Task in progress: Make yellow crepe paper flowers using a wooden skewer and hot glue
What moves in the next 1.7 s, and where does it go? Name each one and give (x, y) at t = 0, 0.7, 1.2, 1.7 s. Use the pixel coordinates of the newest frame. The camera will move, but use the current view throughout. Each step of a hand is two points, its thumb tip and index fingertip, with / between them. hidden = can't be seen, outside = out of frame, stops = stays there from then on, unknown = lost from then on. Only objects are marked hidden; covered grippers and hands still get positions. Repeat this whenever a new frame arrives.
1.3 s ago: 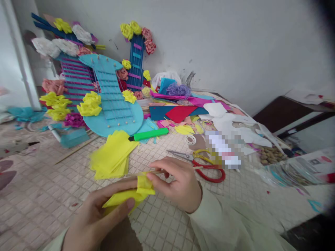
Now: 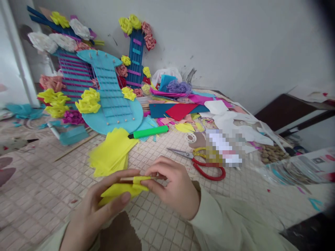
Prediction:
left hand: (130, 190)/(134, 176) (136, 184)/(135, 177) (133, 182)/(132, 176) (137, 187)/(135, 181)
right hand: (142, 183)/(145, 180) (144, 178)/(139, 179) (144, 180)/(136, 181) (148, 177)/(140, 179)

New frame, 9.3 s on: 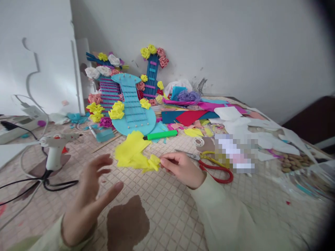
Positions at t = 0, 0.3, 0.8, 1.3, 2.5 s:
yellow crepe paper petals: (142, 163) (145, 164) (143, 169) (138, 174) (137, 172)
left hand: (124, 175)/(119, 157) (137, 174)/(146, 164) (138, 173)/(147, 167) (143, 178)/(145, 170) (141, 183)/(145, 169)
right hand: (160, 161)/(160, 168) (162, 159)/(160, 165) (160, 162)/(155, 165) (157, 166)/(152, 168) (159, 166)/(154, 164)

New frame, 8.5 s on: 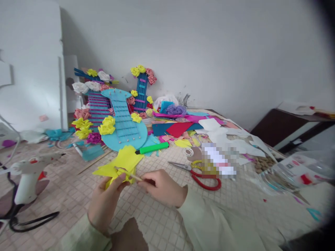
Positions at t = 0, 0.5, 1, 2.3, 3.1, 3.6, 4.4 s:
yellow crepe paper petals: (113, 172) (124, 172) (156, 168) (154, 170) (155, 171) (161, 172) (157, 170)
wooden skewer: (135, 177) (160, 154) (166, 151) (170, 160) (165, 172) (174, 161) (171, 160)
left hand: (128, 176)/(122, 175) (137, 179)/(133, 172) (155, 164)/(158, 162) (154, 173)/(159, 166) (155, 175)/(161, 168) (160, 172)/(160, 176) (160, 175)/(159, 172)
right hand: (139, 185)/(144, 193) (154, 168)/(155, 169) (159, 164)/(162, 165) (161, 179)/(165, 171) (160, 184)/(165, 177) (161, 177)/(167, 173) (159, 175)/(163, 164)

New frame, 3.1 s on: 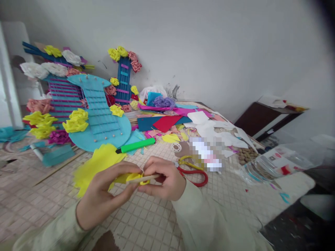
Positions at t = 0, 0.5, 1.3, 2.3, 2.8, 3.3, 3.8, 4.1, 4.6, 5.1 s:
yellow crepe paper petals: (132, 178) (140, 178) (136, 176) (139, 191) (135, 187) (129, 184) (125, 192) (125, 198) (123, 200) (119, 199)
wooden skewer: (144, 178) (156, 164) (154, 162) (165, 138) (165, 145) (148, 174) (139, 183) (128, 184) (121, 190) (128, 180)
left hand: (134, 182)/(140, 174) (139, 178)/(139, 182) (139, 182)/(138, 178) (144, 191)/(144, 192) (141, 187)/(140, 188) (134, 190)/(138, 185) (126, 192)/(129, 190) (126, 195)/(126, 192) (131, 199)/(130, 196) (128, 193)/(127, 195)
right hand: (136, 196)/(145, 185) (139, 186)/(148, 179) (138, 182)/(143, 167) (159, 150)/(159, 153) (151, 162)/(150, 158) (131, 189)/(140, 184) (131, 192)/(137, 193) (132, 194)/(140, 195) (129, 195)/(136, 198) (129, 194)/(132, 185)

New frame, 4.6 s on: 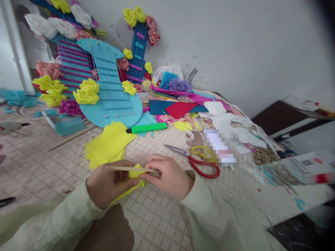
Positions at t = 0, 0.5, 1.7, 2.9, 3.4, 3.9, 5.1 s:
yellow crepe paper petals: (133, 178) (130, 176) (129, 186) (131, 186) (130, 180) (134, 175) (133, 176)
wooden skewer: (132, 169) (139, 160) (139, 172) (142, 172) (152, 165) (162, 161) (160, 164)
left hand: (141, 179)/(139, 176) (139, 173)/(138, 174) (136, 177)/(138, 179) (135, 179)/(143, 175) (139, 182)/(139, 158) (136, 177)/(135, 156) (135, 178)/(136, 157)
right hand: (140, 175)/(146, 178) (141, 174)/(143, 165) (145, 170)/(137, 172) (140, 174)/(140, 172) (147, 168)/(150, 164) (151, 162)/(154, 162) (147, 166)/(147, 161)

